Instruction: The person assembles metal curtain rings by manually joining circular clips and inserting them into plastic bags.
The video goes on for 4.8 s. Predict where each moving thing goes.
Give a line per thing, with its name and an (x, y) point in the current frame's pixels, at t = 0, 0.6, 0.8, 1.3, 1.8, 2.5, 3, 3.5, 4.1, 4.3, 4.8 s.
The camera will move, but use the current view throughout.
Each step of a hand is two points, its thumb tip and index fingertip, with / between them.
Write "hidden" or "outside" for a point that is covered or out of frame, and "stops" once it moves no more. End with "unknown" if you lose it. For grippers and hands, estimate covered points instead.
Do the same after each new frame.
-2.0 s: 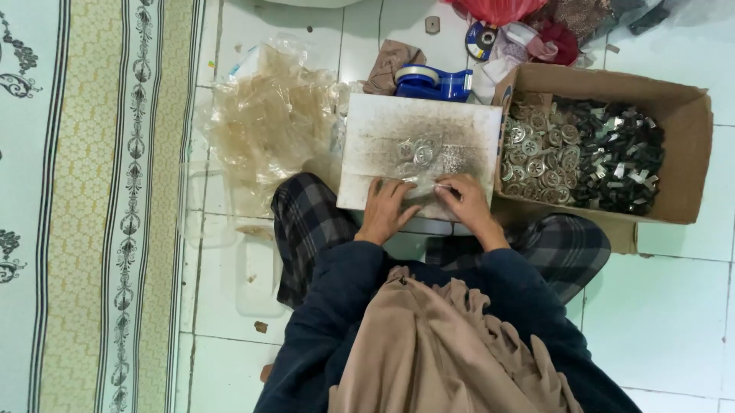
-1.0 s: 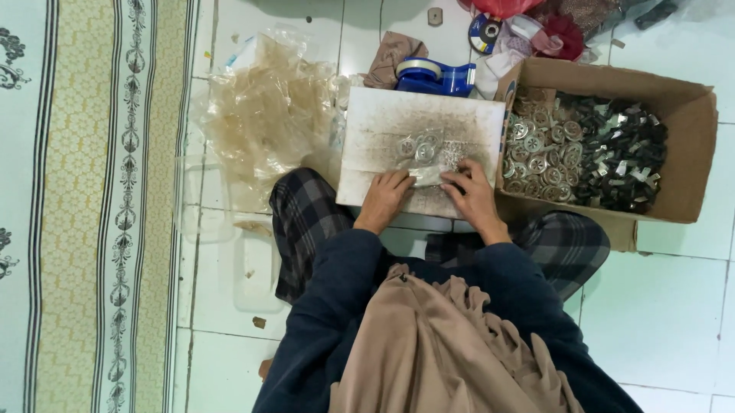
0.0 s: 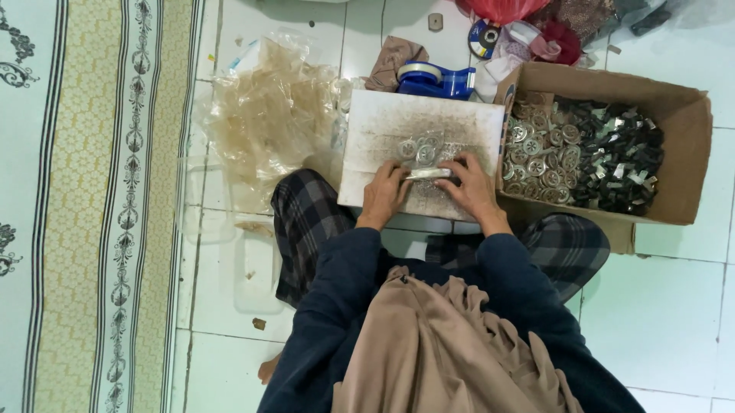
strip of clear tape: hidden hidden hidden hidden hidden hidden (475, 57) (476, 66) (484, 95) (445, 158) (436, 164)
left hand: (411, 182)/(408, 174) (412, 171)/(408, 172) (409, 175)/(405, 165) (428, 191)/(432, 174) (425, 188)/(433, 169) (423, 183)/(434, 161) (423, 182)/(435, 160) (425, 183)/(435, 161) (426, 183)/(438, 162) (426, 183)/(437, 161) (426, 188)/(436, 169)
right hand: (435, 181)/(440, 165) (443, 170)/(450, 173) (441, 167)/(450, 172) (446, 158)/(453, 157) (468, 79)/(463, 73) (459, 74)/(458, 73) (485, 73)/(484, 55) (481, 77)/(481, 62) (479, 100)/(491, 89) (457, 145)/(469, 133) (443, 163)/(456, 150)

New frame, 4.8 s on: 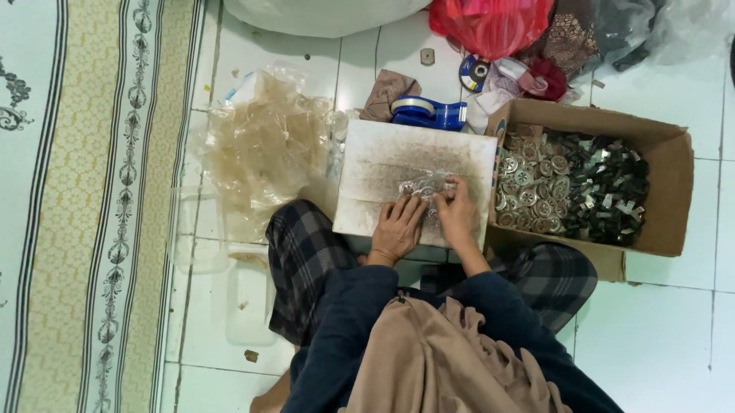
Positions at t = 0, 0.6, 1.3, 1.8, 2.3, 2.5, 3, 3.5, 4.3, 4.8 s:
clear plastic packet of metal rings: (425, 188) (426, 185) (258, 267) (242, 279) (245, 263) stops
left hand: (418, 220)/(428, 202) (414, 220)/(414, 202) (240, 284)/(248, 278) (230, 297)/(220, 294) (245, 261)/(237, 247) (325, 225)/(319, 208) (361, 219)/(349, 196) (363, 228)/(356, 206) (500, 186)/(496, 190) (506, 186)/(507, 183)
right hand: (435, 195)/(447, 182) (430, 195)/(441, 184) (245, 285)/(233, 252) (227, 284)/(203, 267) (315, 216)/(309, 207) (414, 215)/(411, 201) (463, 243)/(464, 231) (468, 254)/(465, 246) (513, 184)/(502, 184) (515, 189)/(518, 185)

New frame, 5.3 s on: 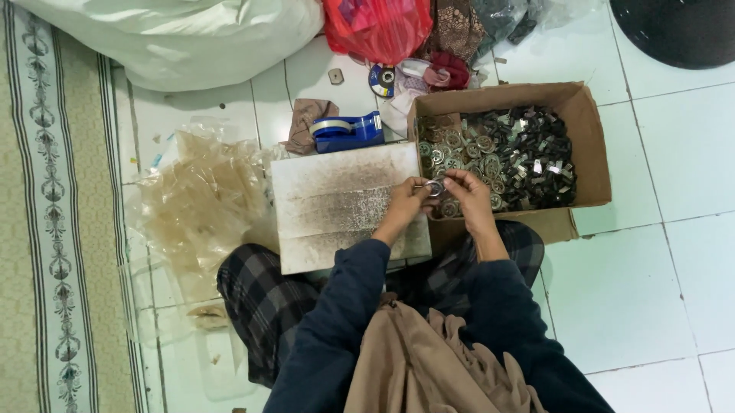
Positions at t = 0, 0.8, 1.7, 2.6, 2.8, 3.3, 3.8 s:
round metal ring: (425, 189) (341, 175) stops
round metal ring: (435, 188) (364, 175) stops
round metal ring: hidden hidden hidden (436, 190) (441, 195) (411, 187) (346, 194)
round metal ring: hidden hidden hidden (457, 191) (459, 191) (420, 182) (364, 190)
left hand: (430, 187)/(430, 182) (342, 177)/(335, 166) (430, 189)/(430, 186) (431, 185)/(430, 181) (435, 192)/(431, 187) (406, 190)/(407, 192) (339, 198)/(333, 182)
right hand: (443, 180)/(445, 173) (374, 172)/(372, 161) (441, 191)/(438, 185) (463, 178)/(461, 182) (465, 178)/(464, 183) (421, 185)/(419, 188) (375, 185)/(378, 179)

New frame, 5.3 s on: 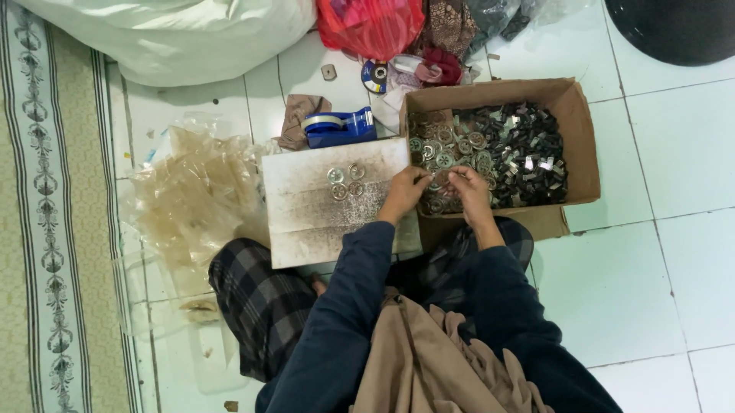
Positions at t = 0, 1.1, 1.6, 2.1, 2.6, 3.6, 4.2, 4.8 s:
round metal ring: (434, 181) (339, 203) stops
round metal ring: (449, 178) (355, 200) stops
round metal ring: hidden hidden hidden hidden (429, 190) hidden (340, 210) (343, 214)
round metal ring: hidden hidden hidden (437, 169) (454, 178) (448, 190) (358, 209) (360, 211)
left hand: (431, 174)/(430, 173) (410, 182)/(414, 179) (417, 185)/(419, 184) (417, 178)/(423, 168) (432, 190)/(428, 182) (416, 187)/(417, 184) (329, 212)/(329, 208) (426, 191)/(429, 190)
right hand: (450, 173)/(447, 170) (438, 171)/(435, 165) (422, 177)/(420, 168) (433, 180)/(440, 162) (450, 184)/(464, 168) (449, 193)/(457, 186) (360, 210)/(360, 197) (444, 175)/(444, 165)

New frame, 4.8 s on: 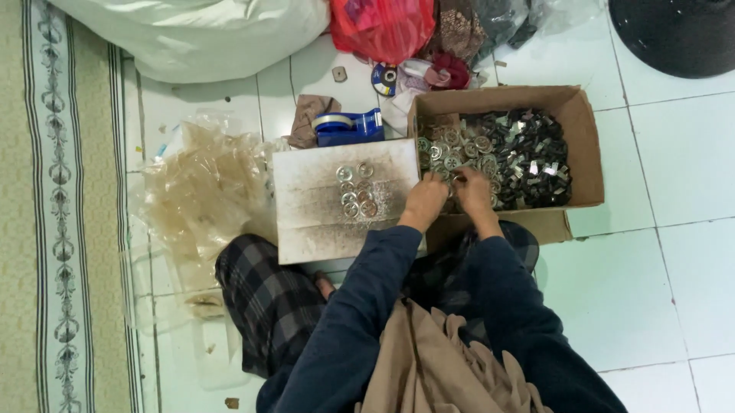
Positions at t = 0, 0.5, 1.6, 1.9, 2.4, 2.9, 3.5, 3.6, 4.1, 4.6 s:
round metal ring: hidden hidden (388, 224) (372, 226) (370, 230) (370, 230) (370, 230) (370, 230) hidden hidden
small clear plastic bag: hidden hidden hidden hidden hidden (196, 247) (179, 238) (177, 245) (288, 242) (282, 251)
left hand: (437, 193)/(440, 192) (436, 186)/(436, 186) (360, 228)/(359, 221) (351, 231)/(347, 224) (241, 251)/(244, 242) (203, 252)/(188, 248) (150, 245)/(146, 227) (145, 247)/(136, 230) (239, 249)/(228, 237) (323, 252)/(322, 250)
right hand: (455, 178)/(454, 168) (456, 179)/(450, 165) (392, 224)/(394, 213) (375, 226)/(376, 215) (282, 239)/(277, 232) (243, 278)/(238, 271) (258, 266)/(255, 257) (257, 260)/(254, 248) (313, 239)/(316, 239) (329, 259)/(337, 255)

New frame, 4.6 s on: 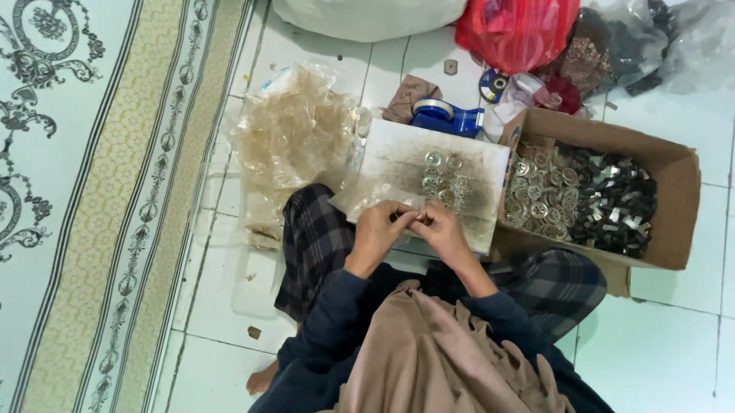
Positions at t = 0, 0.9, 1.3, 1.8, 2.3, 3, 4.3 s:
round metal ring: (446, 197) hidden hidden hidden (467, 188) hidden hidden
small clear plastic bag: (373, 200) (396, 198) (391, 198) (409, 191) (436, 193) (415, 200) (432, 184)
left hand: (416, 211)/(413, 210) (409, 193)/(406, 193) (414, 189)/(412, 186) (389, 187)/(391, 179) (409, 188)/(420, 183) (392, 196)/(398, 176) (417, 190)/(418, 172)
right hand: (410, 222)/(419, 221) (444, 207)/(453, 194) (445, 193)/(456, 181) (427, 203)/(431, 185) (465, 185)/(477, 179) (440, 191)/(439, 177) (458, 164)/(463, 158)

